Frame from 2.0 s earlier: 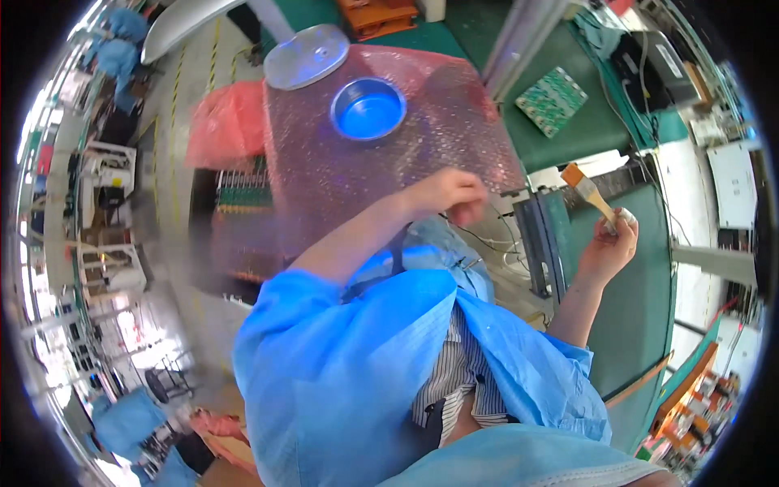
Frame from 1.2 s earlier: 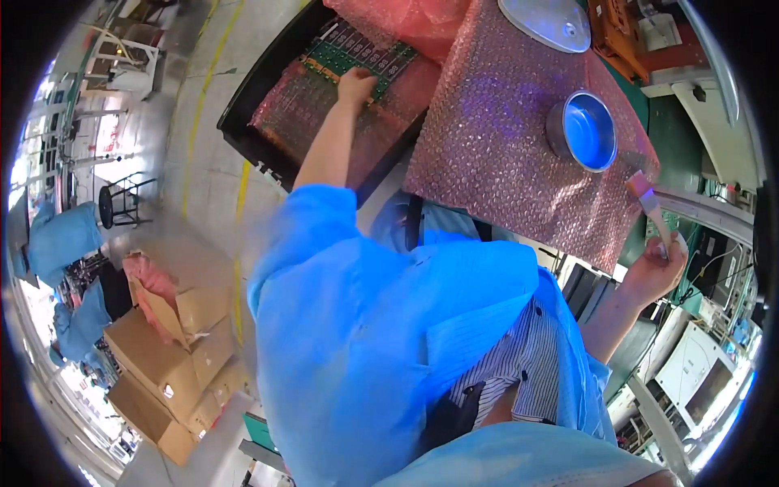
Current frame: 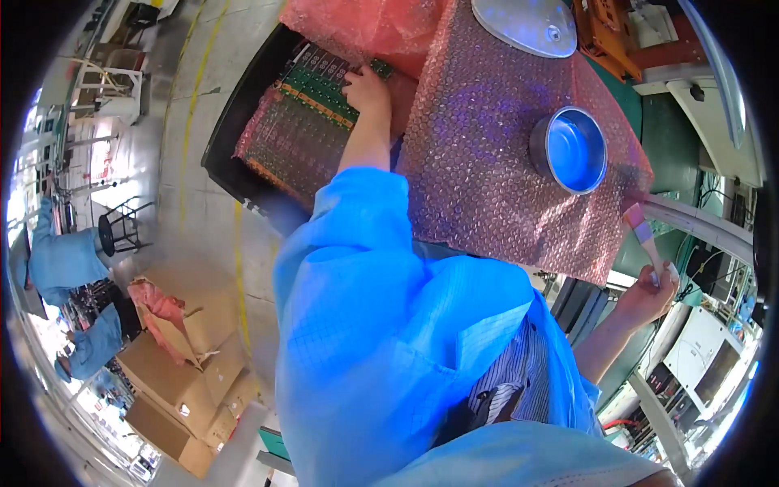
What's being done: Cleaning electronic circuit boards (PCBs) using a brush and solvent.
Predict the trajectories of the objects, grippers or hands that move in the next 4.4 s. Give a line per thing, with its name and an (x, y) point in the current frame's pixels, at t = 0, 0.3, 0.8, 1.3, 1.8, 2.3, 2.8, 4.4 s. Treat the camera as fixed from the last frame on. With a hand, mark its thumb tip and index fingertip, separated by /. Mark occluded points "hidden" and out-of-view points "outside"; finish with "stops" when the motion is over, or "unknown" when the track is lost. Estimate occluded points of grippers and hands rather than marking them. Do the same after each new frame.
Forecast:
wooden-handled flat brush: (645, 236) (643, 230) (651, 236) (645, 222) (621, 216) (594, 172) (595, 169) (487, 237)
long narrow green circuit board: hidden (361, 70) (356, 94) (346, 150) (338, 153) (305, 152) (300, 155) (417, 151)
long narrow green circuit board: hidden (369, 77) (362, 103) (351, 157) (347, 153) (321, 156) stops
left hand: (374, 79)/(362, 74) (364, 77)/(356, 73) (354, 116)/(342, 96) (332, 167)/(326, 149) (327, 171)/(329, 153) (296, 167)/(296, 146) (301, 161)/(303, 134) (414, 132)/(446, 132)
right hand: (667, 274)/(669, 266) (668, 267)/(669, 258) (672, 274)/(673, 265) (668, 262)/(669, 252) (649, 250)/(651, 239) (618, 176)/(613, 169) (611, 168)/(607, 163) (530, 260)/(525, 236)

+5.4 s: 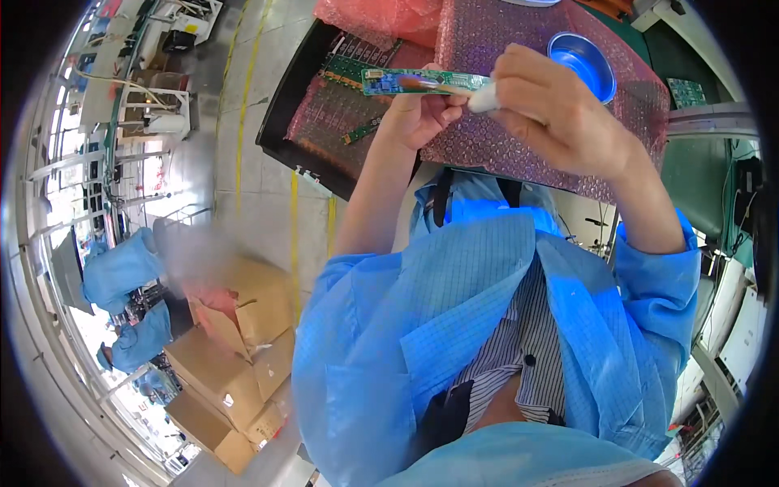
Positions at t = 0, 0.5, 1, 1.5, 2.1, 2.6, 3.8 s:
wooden-handled flat brush: (456, 90) (474, 78) (518, 67) (503, 79) (529, 60) (522, 71) (589, 56)
long narrow green circuit board: (428, 83) (435, 80) (431, 87) (433, 82) (426, 67) (429, 58) (359, 69)
left hand: (422, 69)/(446, 75) (415, 66)/(452, 66) (409, 67)/(439, 73) (417, 61)/(442, 70) (392, 56)/(430, 57) (401, 45)/(434, 49) (338, 72)/(353, 63)
right hand: (506, 115)/(492, 98) (514, 74)/(494, 66) (542, 68)/(527, 63) (551, 83)/(533, 72) (560, 76)/(546, 63) (558, 85)/(546, 74) (628, 74)/(622, 65)

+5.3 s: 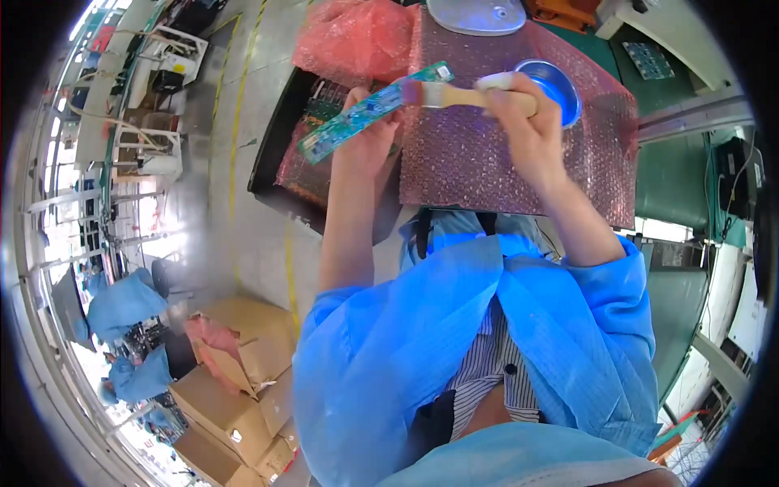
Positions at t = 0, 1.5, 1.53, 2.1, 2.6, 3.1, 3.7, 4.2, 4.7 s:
wooden-handled flat brush: (463, 96) (477, 98) (482, 97) (483, 106) (482, 97) (480, 124) (471, 114) (666, 192) (686, 280)
long narrow green circuit board: (371, 110) (375, 117) (376, 118) (382, 132) (383, 134) (380, 136) (378, 133) (562, 175) (670, 172)
left hand: (359, 102)/(365, 103) (363, 107)/(370, 114) (363, 107)/(369, 115) (368, 116)/(364, 130) (377, 125)/(364, 131) (370, 129)/(357, 137) (363, 124)/(354, 138) (552, 154)/(549, 154) (668, 175)/(672, 160)
right hand: (503, 92)/(488, 85) (500, 97)/(488, 90) (505, 96)/(493, 88) (515, 103)/(503, 99) (509, 111)/(504, 99) (499, 129)/(492, 120) (506, 119)/(493, 110) (676, 223)/(677, 210) (686, 310)/(689, 302)

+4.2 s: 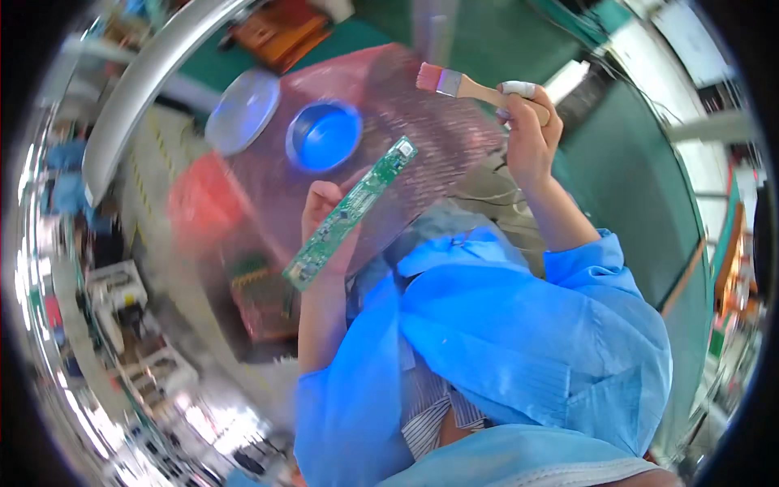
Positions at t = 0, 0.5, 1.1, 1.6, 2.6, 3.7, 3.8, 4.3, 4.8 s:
wooden-handled flat brush: (475, 90) (598, 119) (597, 127) (593, 128) (548, 102) (558, 112) (561, 113) (513, 101) (440, 105)
long narrow green circuit board: (351, 211) (487, 55) (493, 64) (485, 60) (470, 43) stops
left hand: (333, 201)/(337, 199) (487, 59)/(481, 42) (472, 72)/(466, 68) (493, 62)/(478, 50) (458, 126)/(455, 129) (508, 98)/(479, 83) (506, 94)/(478, 79) (344, 230)/(324, 232) (299, 304)/(293, 302)
right hand: (514, 102)/(504, 90) (625, 143)/(621, 133) (624, 147)/(620, 138) (622, 149)/(617, 140) (590, 118)/(582, 109) (596, 127)/(589, 119) (596, 127)/(589, 120) (545, 106)/(537, 101) (479, 96)/(469, 91)

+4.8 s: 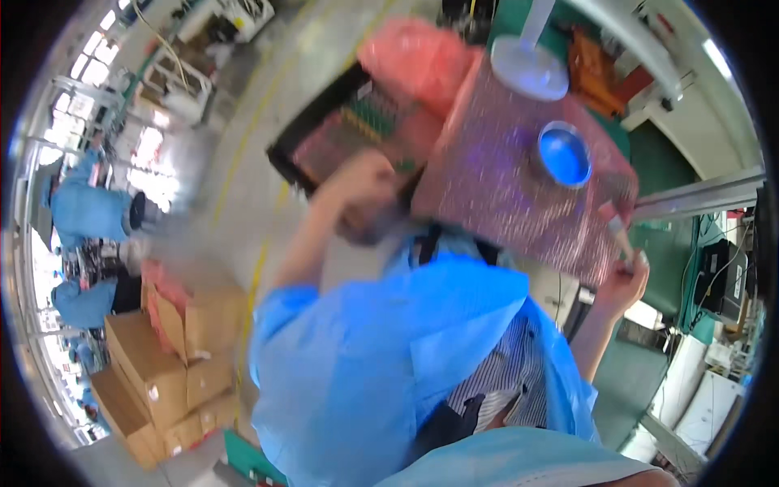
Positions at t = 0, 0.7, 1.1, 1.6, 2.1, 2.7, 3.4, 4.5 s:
wooden-handled flat brush: (620, 235) (614, 219) (608, 209) (599, 200) (597, 196) (596, 189) (595, 205) (600, 223)
long narrow green circuit board: (376, 172) (382, 168) (352, 145) (349, 163) (352, 158) (350, 155) (360, 166) (357, 157)
left hand: (387, 190)/(382, 183) (382, 167)/(381, 155) (360, 158)/(352, 151) (357, 181)/(355, 174) (358, 178)/(361, 169) (357, 180)/(358, 169) (357, 168)/(352, 169) (352, 165)/(352, 159)
right hand: (639, 259)/(637, 250) (644, 243)/(642, 234) (635, 232)/(631, 226) (627, 222)/(625, 216) (621, 217)/(620, 211) (623, 210)/(619, 202) (622, 226)/(620, 220) (624, 243)/(623, 237)

